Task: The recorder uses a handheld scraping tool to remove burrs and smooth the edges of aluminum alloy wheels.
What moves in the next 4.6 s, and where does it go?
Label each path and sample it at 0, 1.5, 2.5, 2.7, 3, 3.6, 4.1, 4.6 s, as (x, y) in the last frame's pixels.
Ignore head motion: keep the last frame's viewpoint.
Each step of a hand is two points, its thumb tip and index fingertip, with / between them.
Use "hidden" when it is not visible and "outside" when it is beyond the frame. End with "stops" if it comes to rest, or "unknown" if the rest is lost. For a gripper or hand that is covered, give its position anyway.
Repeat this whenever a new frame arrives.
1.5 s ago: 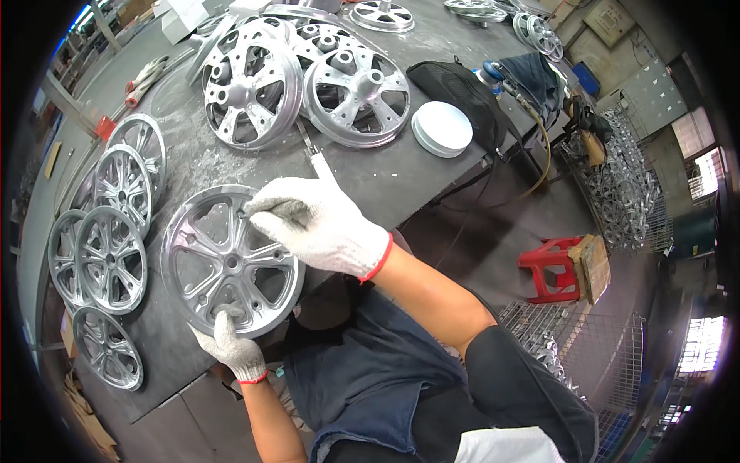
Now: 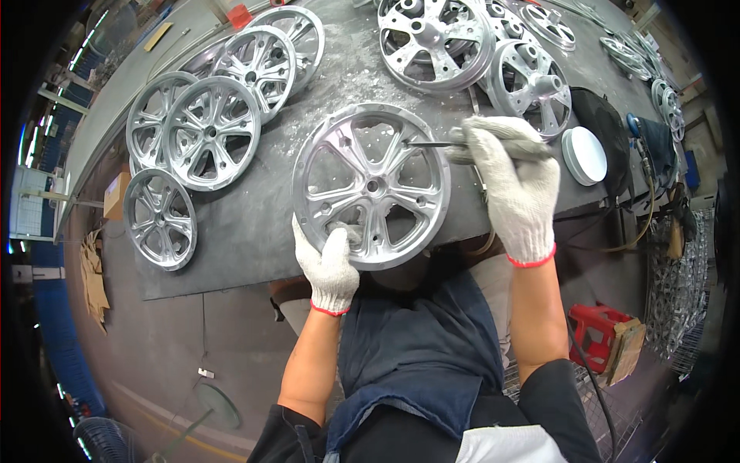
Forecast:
metal scraping tool: (474, 145) (530, 169) (528, 171) (527, 172) (530, 168) (528, 167) (527, 162) (529, 155)
silver five-spoke alloy wheel: (372, 185) outside outside stops
silver five-spoke alloy wheel: (254, 73) (254, 73) (254, 73) (254, 73) (248, 59) (232, 68) (335, 163) (349, 153)
left hand: (336, 230)/(313, 197) outside (294, 62)/(265, 45) (307, 81)/(275, 68) (291, 54)/(275, 60) (198, 49)/(202, 50) (348, 226)/(343, 211) (292, 171)/(316, 166)
right hand: (472, 134)/(467, 122) (536, 165)/(532, 158) (561, 170)/(547, 159) (559, 169)/(546, 160) (560, 168)/(548, 160) (559, 166)/(547, 158) (558, 163)/(546, 154) (576, 165)/(551, 151)

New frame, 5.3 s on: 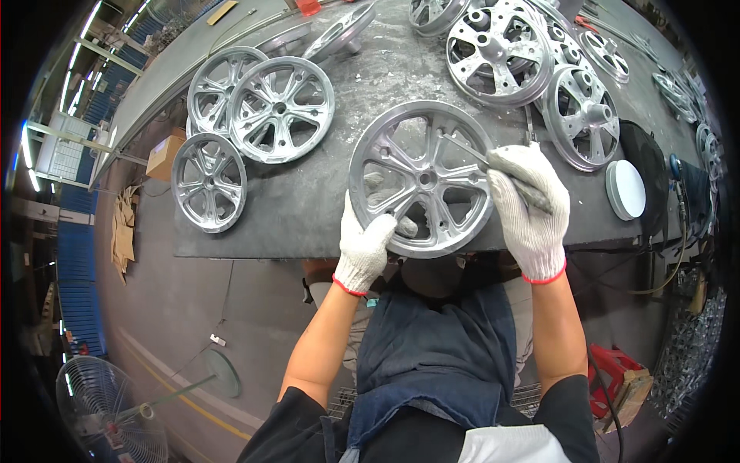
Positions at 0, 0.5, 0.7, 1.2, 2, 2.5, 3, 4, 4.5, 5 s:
metal scraping tool: (499, 174) (495, 153) (543, 195) (515, 203) (517, 189) (505, 249) (478, 262) (490, 261) (482, 271) (497, 257)
silver five-spoke alloy wheel: (424, 178) (424, 176) (423, 176) (426, 177) (426, 177) (427, 177) (425, 179) (406, 189) (411, 185) (413, 184)
right hand: (493, 179)/(497, 157) (485, 162)/(481, 145) (522, 188)/(520, 172) (507, 207)/(506, 194) (503, 192)/(502, 180) (491, 252)/(488, 233) (469, 267)/(469, 252) (482, 273)/(474, 254) (470, 282)/(462, 264) (492, 270)/(481, 256)

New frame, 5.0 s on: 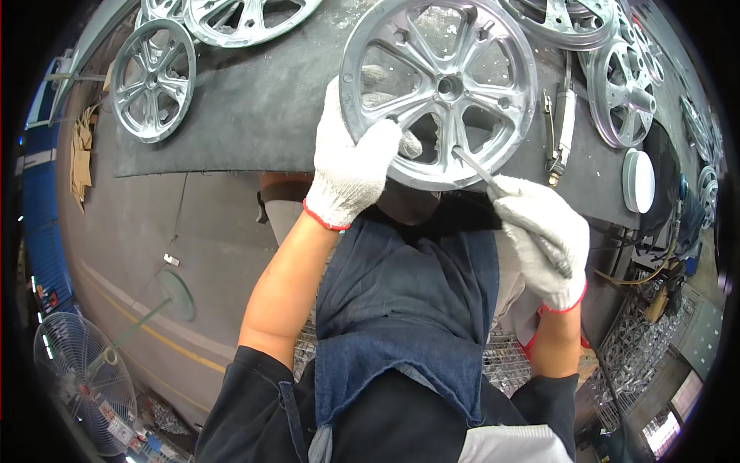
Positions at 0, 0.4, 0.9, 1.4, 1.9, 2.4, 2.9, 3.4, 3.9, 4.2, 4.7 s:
metal scraping tool: (515, 211) (525, 206) (530, 196) (507, 210) (468, 196) (469, 196) (483, 186) (515, 131) (477, 125) (507, 117) (579, 128)
left hand: (389, 126)/(380, 77) (389, 126)/(378, 76) (390, 127)/(378, 78) (349, 99)/(375, 78) (352, 96)/(382, 80) (360, 100)/(381, 80) (357, 98)/(386, 82) (365, 101)/(385, 82) stops
right hand: (502, 224)/(497, 205) (499, 211)/(498, 189) (523, 187)/(526, 168) (504, 229)/(492, 189) (455, 207)/(444, 183) (455, 203)/(439, 181) (450, 184)/(454, 155) (491, 134)/(490, 100) (449, 123)/(444, 88) (482, 118)/(473, 88) (585, 120)/(575, 95)

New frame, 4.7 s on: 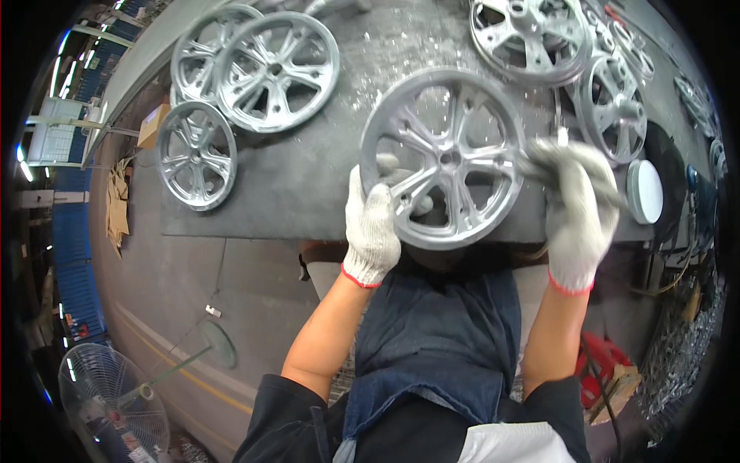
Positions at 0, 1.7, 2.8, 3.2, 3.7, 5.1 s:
metal scraping tool: (561, 176) (672, 311) (606, 210) (601, 195) (621, 238) (528, 266)
silver five-spoke alloy wheel: (445, 159) (483, 15) stops
silver five-spoke alloy wheel: (325, 6) outside outside (326, 73) (453, 180) (455, 162)
left hand: (382, 187)/(386, 162) outside outside (313, 151)/(304, 125) (394, 219)/(367, 156) (402, 187)/(377, 144)
right hand: (565, 167)/(554, 146) (665, 310)/(664, 310) (641, 215)/(627, 206) (634, 203)/(621, 191) (647, 254)/(637, 234) (520, 276)/(519, 259)

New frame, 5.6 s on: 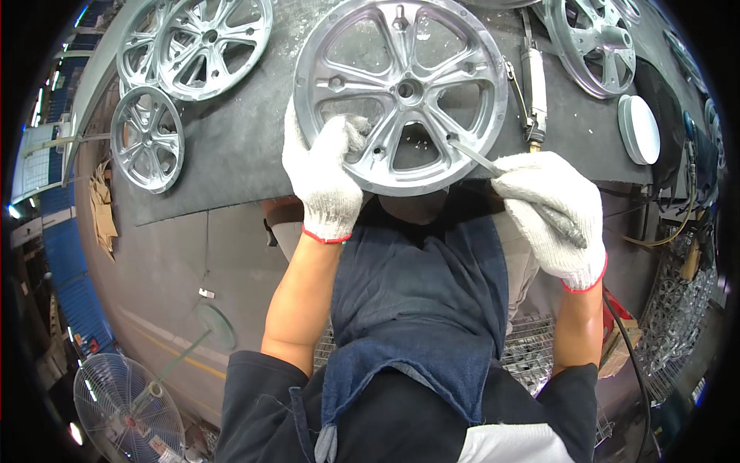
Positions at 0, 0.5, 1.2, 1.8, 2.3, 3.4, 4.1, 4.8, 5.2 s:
metal scraping tool: (518, 191) (514, 202) (515, 194) (512, 175) (502, 176) (508, 132) (523, 120) (540, 127) (497, 103)
silver five-spoke alloy wheel: (404, 91) (410, 89) (403, 92) (371, 96) (373, 96) (379, 92) (387, 83) (380, 99) (379, 101)
left hand: (337, 125)/(310, 84) (345, 123)/(316, 84) (330, 114)/(307, 76) (315, 145)/(301, 115) (314, 144)/(298, 110) (332, 144)/(291, 106) (341, 135)/(287, 96) (324, 136)/(289, 86) (326, 140)/(289, 91)
right hand: (511, 202)/(504, 183) (496, 194)/(498, 173) (497, 189)/(498, 170) (499, 180)/(496, 155) (489, 184)/(482, 165) (495, 132)/(487, 111) (505, 123)/(506, 96) (523, 127)/(521, 103) (479, 101)/(474, 77)

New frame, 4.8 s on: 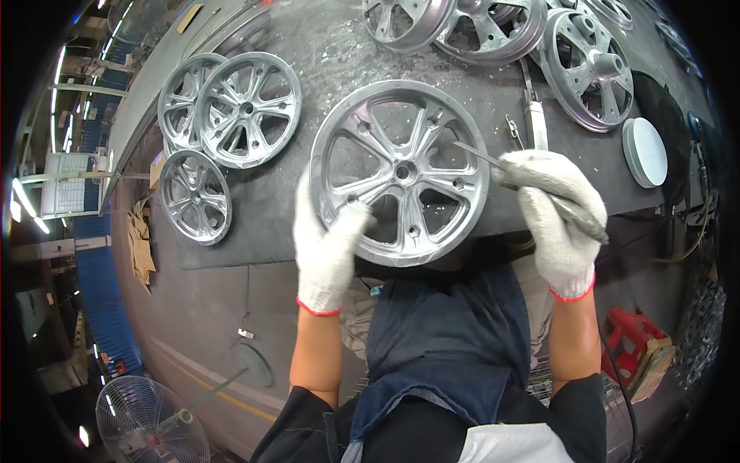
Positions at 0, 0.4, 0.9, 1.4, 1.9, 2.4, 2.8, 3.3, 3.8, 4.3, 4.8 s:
metal scraping tool: (532, 189) (495, 171) (497, 171) (510, 155) (510, 134) (511, 140) (508, 145) (597, 161) (593, 163) (600, 159) (591, 147)
silver five-spoke alloy wheel: (400, 172) (401, 173) (399, 173) (404, 170) (405, 170) (401, 169) (402, 170) outside outside outside outside
left hand: (356, 208)/(323, 163) (358, 212)/(323, 166) (354, 210)/(322, 164) (356, 204)/(324, 158) (354, 202)/(324, 154) (357, 199)/(334, 156) (352, 186)/(355, 173) outside outside outside (230, 96)/(210, 95)
right hand: (518, 190)/(514, 170) (480, 172)/(473, 152) (487, 182)/(480, 162) (486, 166)/(477, 149) (484, 127)/(479, 113) (489, 135)/(482, 125) (485, 147)/(473, 119) (622, 167)/(612, 154) (619, 171)/(610, 157) (617, 159)/(605, 145) (627, 157)/(601, 139)

